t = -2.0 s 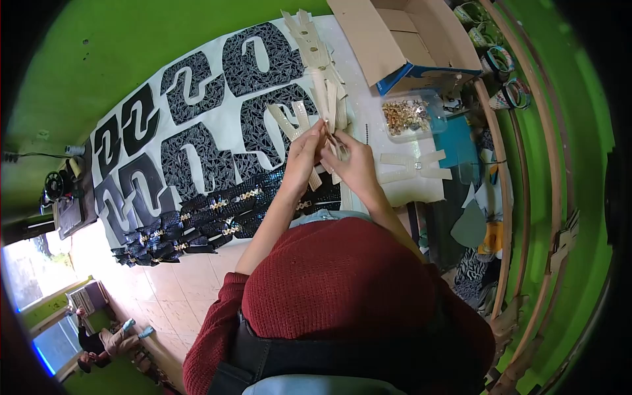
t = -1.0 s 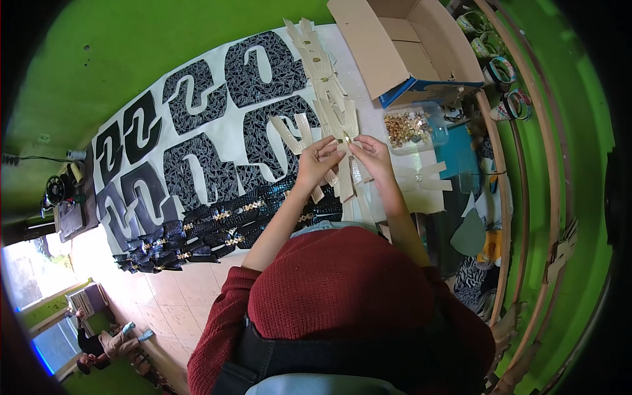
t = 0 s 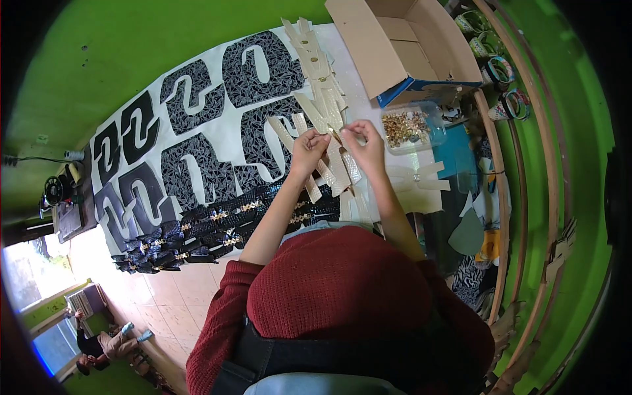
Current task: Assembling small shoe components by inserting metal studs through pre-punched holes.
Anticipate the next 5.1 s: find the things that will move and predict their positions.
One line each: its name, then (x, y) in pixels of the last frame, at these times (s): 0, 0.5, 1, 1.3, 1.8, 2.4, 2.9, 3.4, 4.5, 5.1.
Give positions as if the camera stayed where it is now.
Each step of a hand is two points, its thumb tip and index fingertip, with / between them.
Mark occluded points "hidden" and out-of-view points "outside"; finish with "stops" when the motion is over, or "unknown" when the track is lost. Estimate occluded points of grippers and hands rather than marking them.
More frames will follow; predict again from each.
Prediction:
cream X-shaped strap with gold bar ornament: (334, 135) (334, 104) stops
left hand: (328, 135)/(327, 137) (333, 121)/(322, 101) (333, 132)/(328, 110) (343, 131)/(326, 104) (339, 136)/(326, 109) (335, 123)/(324, 98) (331, 127)/(324, 102) (333, 127)/(324, 102) (285, 128)/(276, 122) (306, 166)/(291, 162)
right hand: (342, 134)/(349, 132) (338, 106)/(340, 100) (336, 105)/(340, 101) (337, 106)/(340, 106) (342, 107)/(342, 106) (341, 121)/(336, 103) (341, 122)/(338, 110) (338, 125)/(333, 101) (338, 118)/(333, 110) (314, 162)/(312, 151)

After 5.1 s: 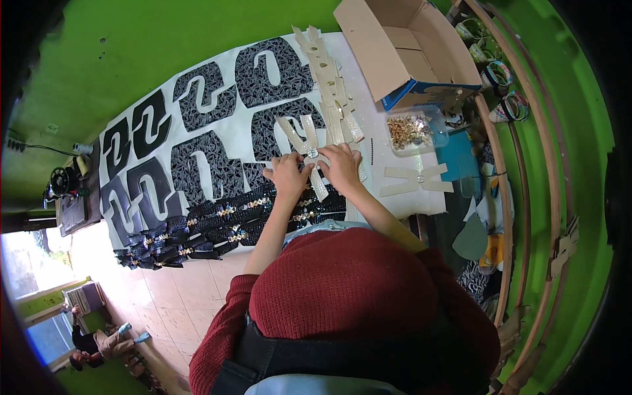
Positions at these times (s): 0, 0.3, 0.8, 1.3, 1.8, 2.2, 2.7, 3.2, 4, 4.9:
cream X-shaped strap with round silver ornament: (312, 153) (309, 149) (328, 150) (333, 158) (333, 160) (331, 158) (336, 161) (349, 158) (345, 135) (344, 133)
left hand: (313, 165)/(299, 162) (306, 161)/(297, 156) (319, 154)/(311, 141) (324, 150)/(328, 166) (325, 150)/(331, 163) (322, 146)/(327, 164) (326, 149)/(331, 164) (345, 160)/(341, 159) (342, 152)/(338, 137) (343, 156)/(341, 133)
right hand: (321, 162)/(320, 151) (315, 156)/(318, 147) (330, 158)/(333, 142) (335, 169)/(334, 151) (334, 171)/(331, 155) (332, 169)/(336, 148) (334, 174)/(336, 153) (354, 156)/(356, 152) (351, 135)/(355, 130) (350, 152)/(348, 132)

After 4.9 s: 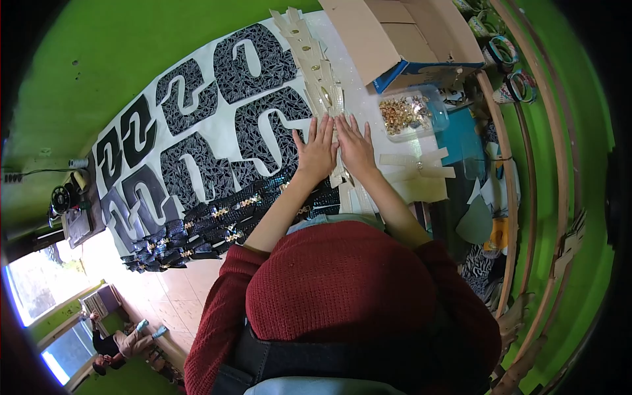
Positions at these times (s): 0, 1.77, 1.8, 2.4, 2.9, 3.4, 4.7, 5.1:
cream X-shaped strap with square ornament: (419, 165) (363, 165) (359, 165) (334, 160) (335, 156) (324, 152) (330, 155) (330, 156)
left hand: (335, 144)/(330, 119) (356, 169)/(356, 162) (353, 167)/(354, 162) (330, 158)/(329, 160) (331, 157)/(326, 160) (300, 137)/(324, 149) (326, 156)/(329, 158) (326, 156)/(329, 157)
right hand: (341, 139)/(338, 118) (373, 153)/(373, 143) (368, 152)/(367, 141) (339, 155)/(340, 151) (339, 156)/(343, 156) (340, 157)/(333, 156) (336, 158)/(346, 123) (333, 156)/(351, 122)

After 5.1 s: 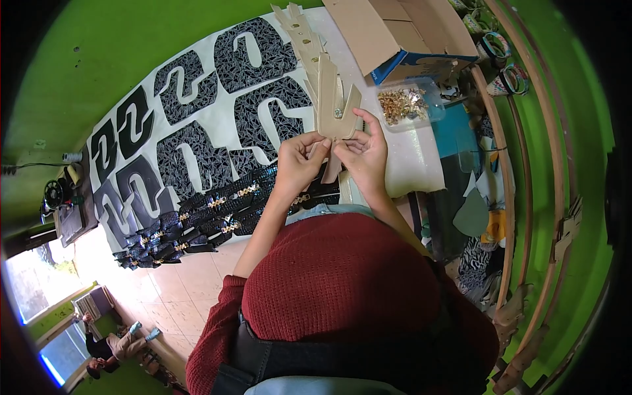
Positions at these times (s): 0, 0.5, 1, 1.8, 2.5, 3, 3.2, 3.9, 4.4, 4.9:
cream X-shaped strap with square ornament: (334, 140) (334, 138) (334, 138) (334, 140) (331, 134) (337, 126) (346, 127) (343, 147) (344, 154) (347, 155)
left hand: (328, 141)/(331, 144) (329, 142)/(333, 140) (329, 141)/(334, 142) (331, 143)/(335, 138) (326, 139)/(331, 136) (319, 117)/(333, 116) (330, 130)/(340, 132) (340, 153)/(330, 154) (343, 162)/(341, 136) (350, 174)/(350, 149)
right hand: (335, 141)/(353, 109) (340, 137)/(347, 110) (339, 139)/(345, 108) (339, 137)/(341, 119) (338, 133)/(337, 118) (350, 126)/(343, 117) (353, 125)/(352, 123) (348, 144)/(353, 140) (350, 144)/(353, 142) (356, 189)/(364, 183)

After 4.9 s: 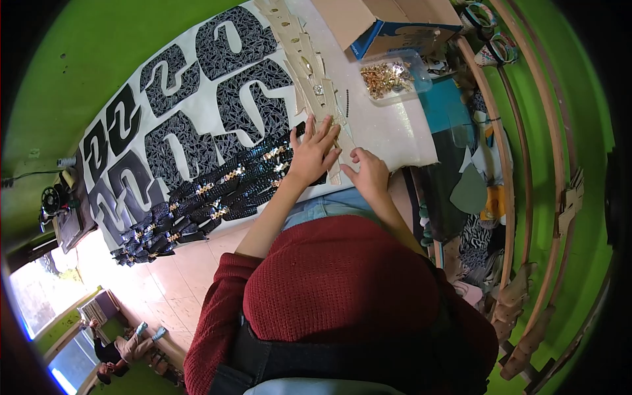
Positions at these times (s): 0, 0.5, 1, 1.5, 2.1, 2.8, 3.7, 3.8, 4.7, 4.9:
cream X-shaped strap with square ornament: (333, 132) (333, 132) (333, 132) (333, 132) (328, 121) (299, 110) (292, 112) (293, 106) stops
cream X-shaped strap with gold bar ornament: (346, 156) (352, 155) (367, 152) (374, 152) (368, 134) (366, 133) (348, 150) (351, 153) (354, 159) (357, 161)
left hand: (337, 151)/(336, 126) (335, 149)/(334, 127) (333, 149)/(332, 127) (334, 149)/(331, 126) (328, 130)/(305, 113) (292, 110)/(295, 107) (330, 156)/(327, 140) (330, 156)/(327, 141) (331, 123)/(339, 114) (326, 124)/(338, 113)
right hand: (344, 167)/(352, 159) (350, 166)/(360, 153) (386, 168)/(393, 166) (376, 157)/(386, 151) (364, 136)/(366, 127) (364, 135)/(364, 126) (353, 149)/(354, 140) (354, 151)/(355, 141) (359, 160)/(360, 151) (362, 161)/(363, 151)

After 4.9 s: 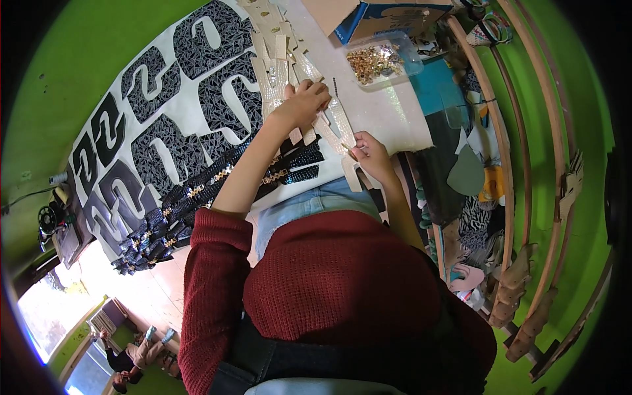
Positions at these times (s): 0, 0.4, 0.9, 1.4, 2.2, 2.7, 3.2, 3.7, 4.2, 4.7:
cream X-shaped strap with gold bar ornament: (349, 150) (349, 152) (355, 155) (334, 146) (342, 138) (335, 141) stops
left hand: (314, 114)/(326, 101) (311, 114)/(322, 105) (307, 116)/(318, 104) (315, 118)/(321, 107) (316, 112)/(321, 95) (312, 107)/(323, 98) (316, 138)/(312, 118) (318, 142)/(308, 114) (321, 142)/(309, 114) (337, 155)/(328, 119)
right hand: (354, 149)/(354, 139) (354, 154)/(354, 143) (363, 154)/(363, 142) (340, 144)/(341, 134) (344, 140)/(343, 127) (339, 142)/(340, 129) (342, 138)/(342, 127) (339, 137)/(341, 128) (344, 137)/(347, 129) (345, 147)/(349, 140)

